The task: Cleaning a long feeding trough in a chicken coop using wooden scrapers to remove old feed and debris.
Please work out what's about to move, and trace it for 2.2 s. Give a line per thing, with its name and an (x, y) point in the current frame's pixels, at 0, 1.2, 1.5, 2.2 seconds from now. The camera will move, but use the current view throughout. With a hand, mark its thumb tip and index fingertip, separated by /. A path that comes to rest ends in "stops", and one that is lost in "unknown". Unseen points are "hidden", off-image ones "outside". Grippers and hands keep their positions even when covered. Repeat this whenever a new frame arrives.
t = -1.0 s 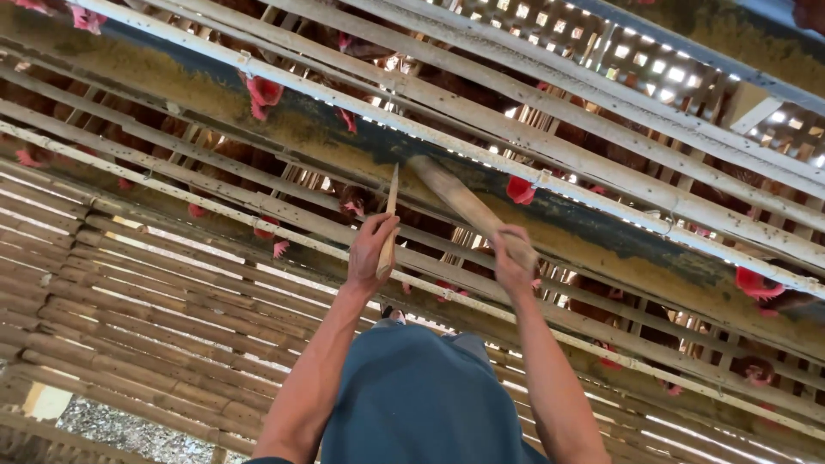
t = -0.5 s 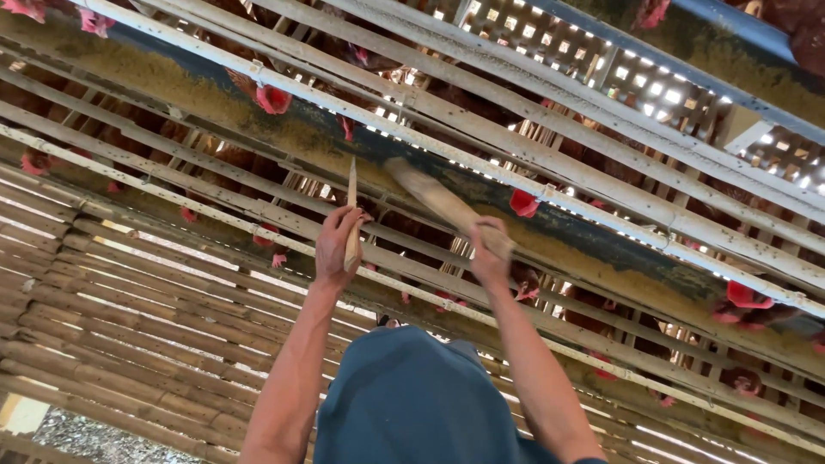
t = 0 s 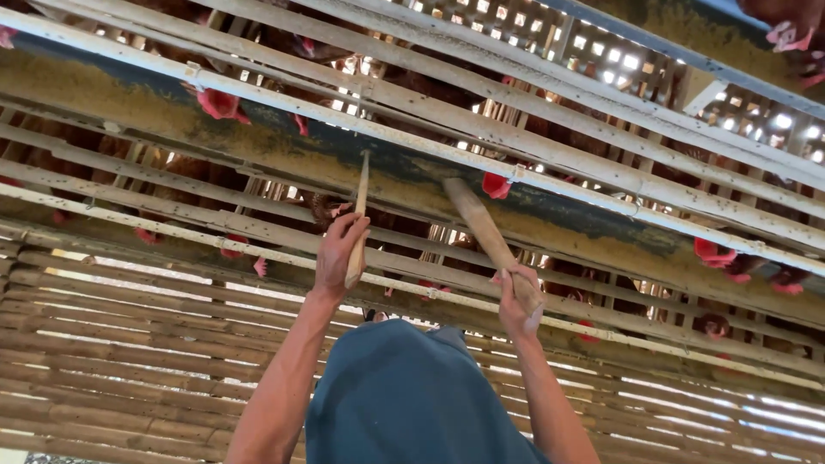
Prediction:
thin tapered wooden scraper: (360, 219) (420, 250) stops
long flat wooden scraper: (492, 242) (534, 268) (503, 261) (553, 292)
left hand: (364, 230)/(369, 219) (424, 273)/(426, 254) (420, 275)/(428, 256) (415, 265)/(423, 253)
right hand: (500, 270)/(503, 268) (531, 304)/(533, 300) (499, 301)/(501, 298) (548, 332)/(560, 323)

